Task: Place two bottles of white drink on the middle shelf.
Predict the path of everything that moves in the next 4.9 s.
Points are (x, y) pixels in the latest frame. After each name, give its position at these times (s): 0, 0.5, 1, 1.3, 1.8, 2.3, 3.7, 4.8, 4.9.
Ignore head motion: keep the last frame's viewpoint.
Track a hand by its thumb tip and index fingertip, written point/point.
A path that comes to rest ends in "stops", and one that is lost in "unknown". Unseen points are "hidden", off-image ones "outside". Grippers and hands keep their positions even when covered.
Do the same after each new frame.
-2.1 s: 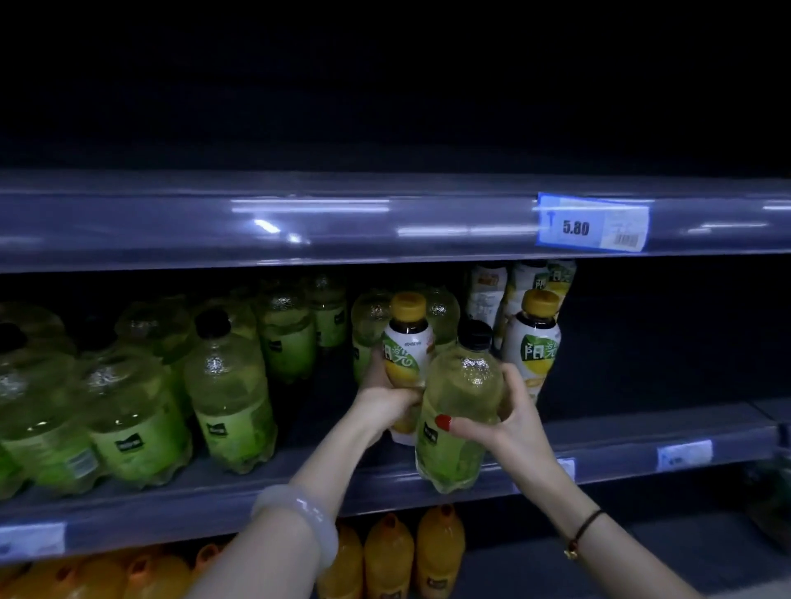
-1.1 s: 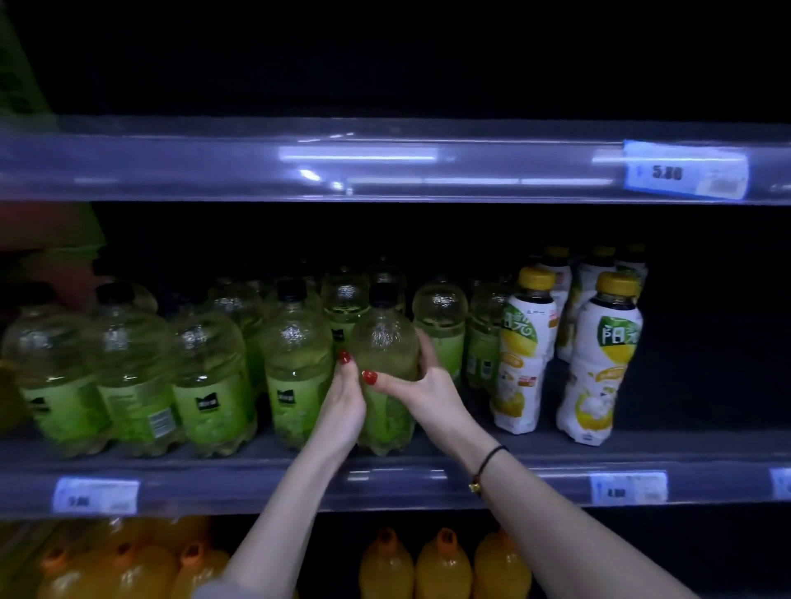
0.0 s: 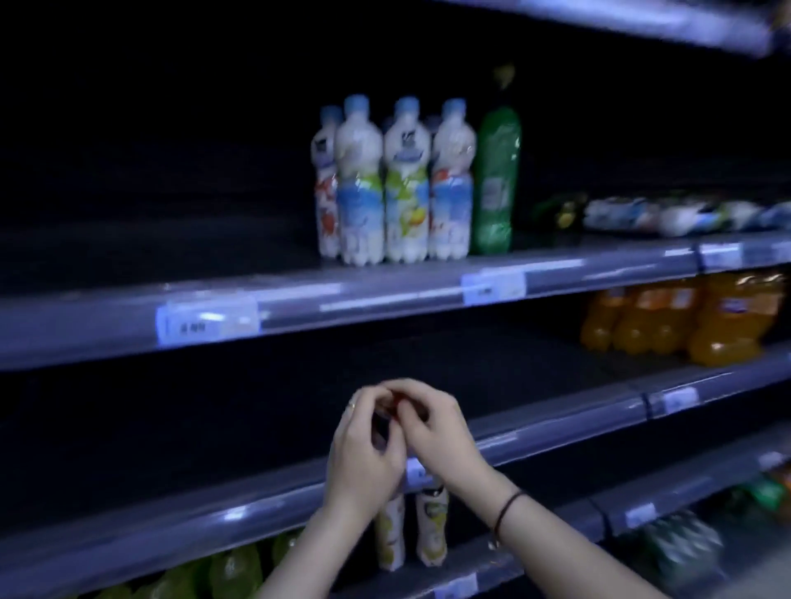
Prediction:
white strawberry drink bottle with blue cap: (643, 217) (643, 217) (643, 211) (672, 194) (633, 189) (636, 187) (631, 189) (635, 189) (638, 188)
white strawberry drink bottle with blue cap: hidden (719, 219) (719, 219) (719, 219) (719, 219) (719, 219) (695, 209) (710, 188) (715, 187)
green Sprite bottle with yellow cap: hidden hidden hidden hidden (667, 197) (679, 170) stops
left hand: (393, 421)/(399, 405) (607, 229)/(621, 214) (641, 212)/(650, 194) (667, 212)/(660, 186) (655, 178)/(626, 173) (656, 181)/(636, 169) (652, 200)/(632, 182) (660, 201)/(638, 183) (663, 194)/(640, 181)
right hand: (402, 408)/(374, 395) (616, 219)/(591, 208) (651, 229)/(655, 208) (675, 160)/(677, 174) (681, 203)/(678, 198) (679, 101)/(670, 110) (719, 208)/(723, 193) (712, 181)/(717, 163) (715, 186)/(722, 174)

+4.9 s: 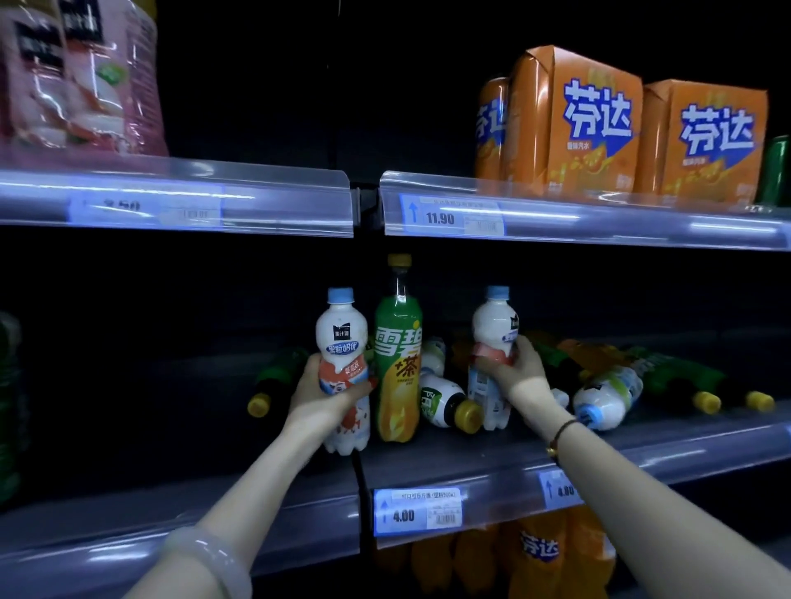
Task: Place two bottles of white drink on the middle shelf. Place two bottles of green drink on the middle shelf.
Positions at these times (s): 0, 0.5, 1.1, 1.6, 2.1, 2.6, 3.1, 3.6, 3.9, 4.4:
white strawberry drink bottle with blue cap: (344, 371) (289, 371) (100, 401) (80, 402) (82, 399) (82, 399) (87, 395) (103, 399) (62, 399) outside
white strawberry drink bottle with blue cap: (494, 358) (413, 360) (190, 392) (174, 391) (174, 391) (174, 391) (174, 391) (174, 391) (150, 387) (92, 382)
green Sprite bottle with yellow cap: (6, 414) (6, 414) (6, 414) (6, 414) outside (69, 373) (318, 366) (279, 365) stops
green Sprite bottle with yellow cap: (272, 380) (272, 380) (272, 380) (272, 380) (272, 380) (272, 380) (272, 380) (272, 380) (272, 380) (256, 373)
left hand: (371, 383)/(346, 359) (317, 381)/(289, 353) (120, 417)/(92, 401) (64, 399)/(55, 347) outside (41, 394)/(3, 362) (132, 389)/(64, 351) (138, 423)/(94, 390) (83, 443)/(54, 406) (33, 439)/outside
right hand: (477, 363)/(492, 344) (379, 372)/(403, 337) (144, 398)/(164, 368) outside/(6, 317) outside outside/(62, 344) (294, 351)/(325, 336) (213, 387)/(262, 336) (119, 408)/(163, 378) (194, 382)/(226, 351)

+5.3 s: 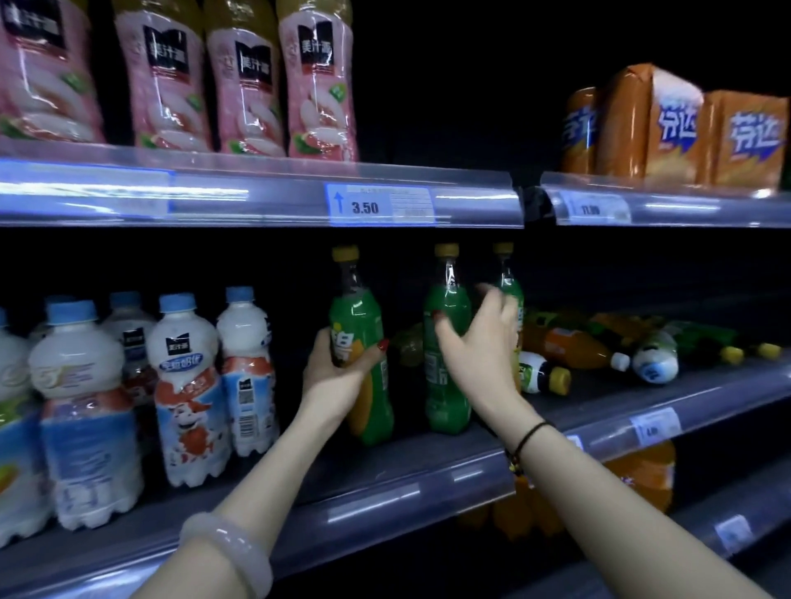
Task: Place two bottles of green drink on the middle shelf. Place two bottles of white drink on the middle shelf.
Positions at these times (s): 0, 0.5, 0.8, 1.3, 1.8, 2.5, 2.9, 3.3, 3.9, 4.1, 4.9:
green Sprite bottle with yellow cap: (508, 309) (508, 309) (508, 309) (508, 309) (508, 309) (423, 344) (393, 342) stops
green Sprite bottle with yellow cap: (446, 343) (461, 346) (472, 343) (412, 330) (428, 320) stops
green Sprite bottle with yellow cap: (360, 352) (399, 350) (417, 349) (375, 337) (381, 318) (368, 325) stops
white juice bottle with yellow cap: (531, 372) (531, 372) (531, 372) (531, 372) (531, 372) (531, 372) (500, 358) (535, 336) (493, 335) (491, 334) (487, 332)
white drink bottle with green label and blue cap: hidden hidden hidden hidden hidden (519, 332) (519, 332) (508, 331) (497, 330) (507, 335) (541, 339)
left hand: (380, 344)/(355, 326) (421, 377)/(399, 343) (442, 362)/(418, 335) (399, 345)/(380, 327) (418, 326)/(389, 294) (442, 358)/(411, 323) (417, 359)/(373, 325) (532, 382)/(507, 325) (510, 340)/(481, 321) (508, 339)/(481, 323) (552, 342)/(530, 321)
right hand: (438, 315)/(476, 289) (432, 372)/(462, 328) (452, 355)/(475, 329) (402, 334)/(412, 317) (457, 338)/(450, 320) (440, 357)/(429, 348) (518, 382)/(518, 344) (522, 336)/(538, 309) (499, 359)/(486, 346) (500, 347)/(493, 336) (552, 273)/(549, 289)

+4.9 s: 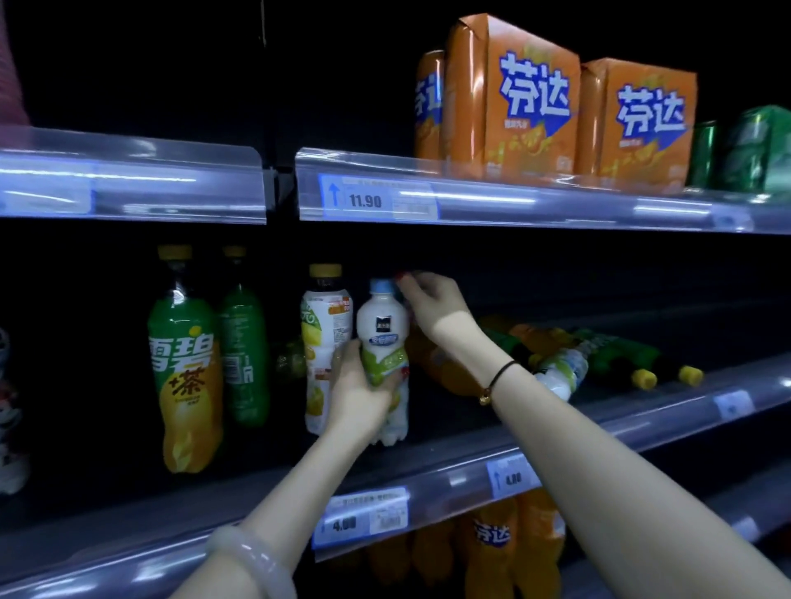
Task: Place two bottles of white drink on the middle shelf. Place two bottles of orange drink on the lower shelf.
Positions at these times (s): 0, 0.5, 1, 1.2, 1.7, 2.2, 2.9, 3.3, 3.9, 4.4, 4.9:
white drink bottle with green label and blue cap: (384, 362) (465, 354) (471, 353) (462, 355) (147, 391) outside outside outside outside hidden hidden
white drink bottle with green label and blue cap: (562, 373) (552, 381) (559, 355) (546, 351) (245, 402) outside outside stops
orange Fanta bottle with white cap: (451, 371) (451, 371) (451, 371) (451, 371) (451, 371) (451, 371) (451, 371) (451, 371) (451, 371) (426, 367) (464, 340)
left hand: (399, 366)/(379, 338) (473, 361)/(455, 339) (486, 363)/(459, 335) (485, 372)/(455, 334) (195, 421)/(164, 363) outside outside outside (171, 437)/(185, 407) (424, 408)/(439, 362) (486, 350)/(480, 308)
right hand: (400, 281)/(396, 301) (559, 402)/(523, 366) (570, 307)/(591, 312) (553, 303)/(577, 299) (203, 354)/(257, 312) outside outside outside (197, 403)/(181, 405) (455, 402)/(460, 368) (518, 314)/(506, 329)

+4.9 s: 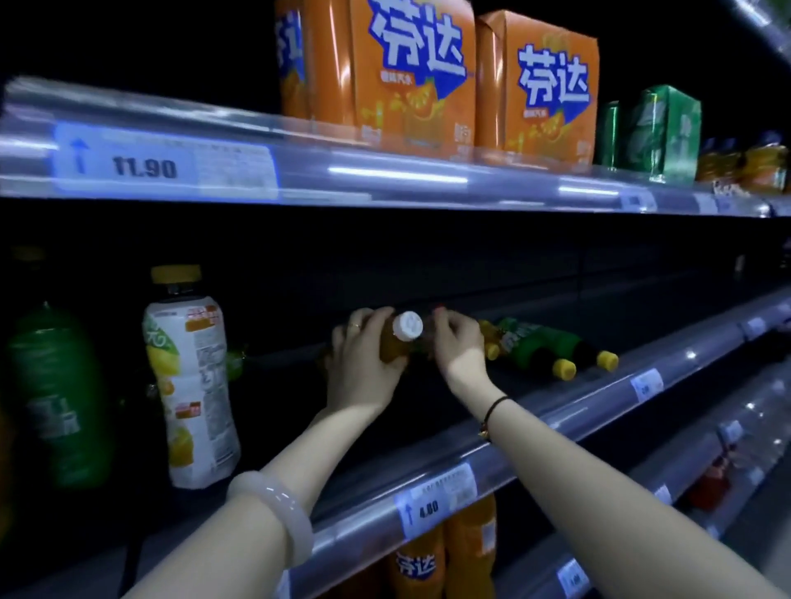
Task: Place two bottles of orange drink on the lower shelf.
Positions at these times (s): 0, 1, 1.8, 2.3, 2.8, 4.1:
orange Fanta bottle with white cap: (386, 342) (425, 320) hidden hidden (547, 545) outside
orange Fanta bottle with yellow cap: (487, 333) (491, 310) (478, 315) (512, 353) (588, 440) outside
left hand: (399, 356)/(391, 308) (469, 274)/(422, 253) unknown
right hand: (433, 312)/(420, 330) (503, 259)/(512, 266) (474, 329)/(473, 285) unknown

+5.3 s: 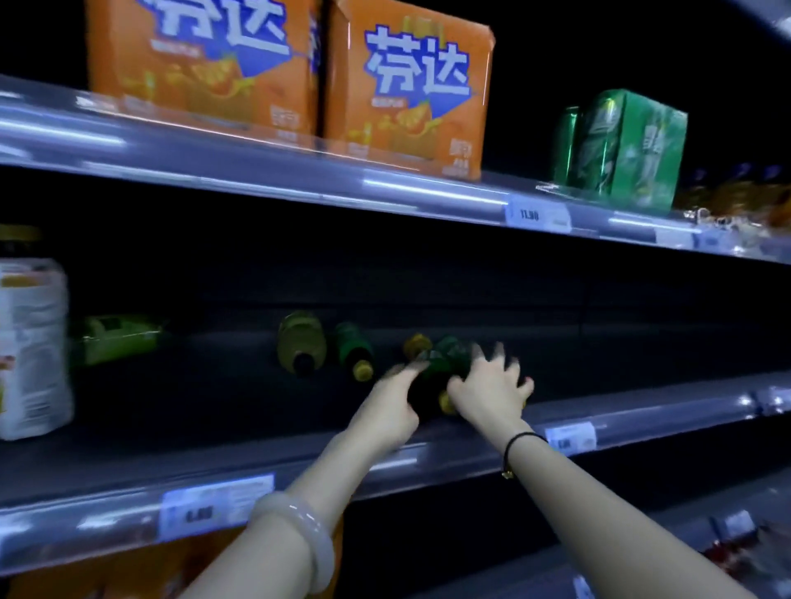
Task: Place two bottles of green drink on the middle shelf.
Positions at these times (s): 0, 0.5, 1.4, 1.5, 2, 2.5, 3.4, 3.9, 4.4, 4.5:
green Sprite bottle with yellow cap: (435, 374) (446, 362) (390, 335) (380, 333) (82, 321) outside outside stops
green Sprite bottle with yellow cap: (463, 361) (480, 358) (441, 336) (436, 333) (161, 333) outside outside outside stops
left hand: (401, 403)/(427, 357) (457, 385)/(459, 350) (414, 366)/(389, 329) (407, 368)/(378, 322) (127, 370)/(88, 308) outside outside outside (257, 375)/(278, 345) (276, 369)/(302, 339)
right hand: (455, 382)/(469, 350) (485, 388)/(478, 356) (423, 333)/(426, 314) (414, 338)/(427, 311) (139, 346)/(178, 304) outside outside outside (311, 374)/(321, 349) (326, 377)/(333, 349)

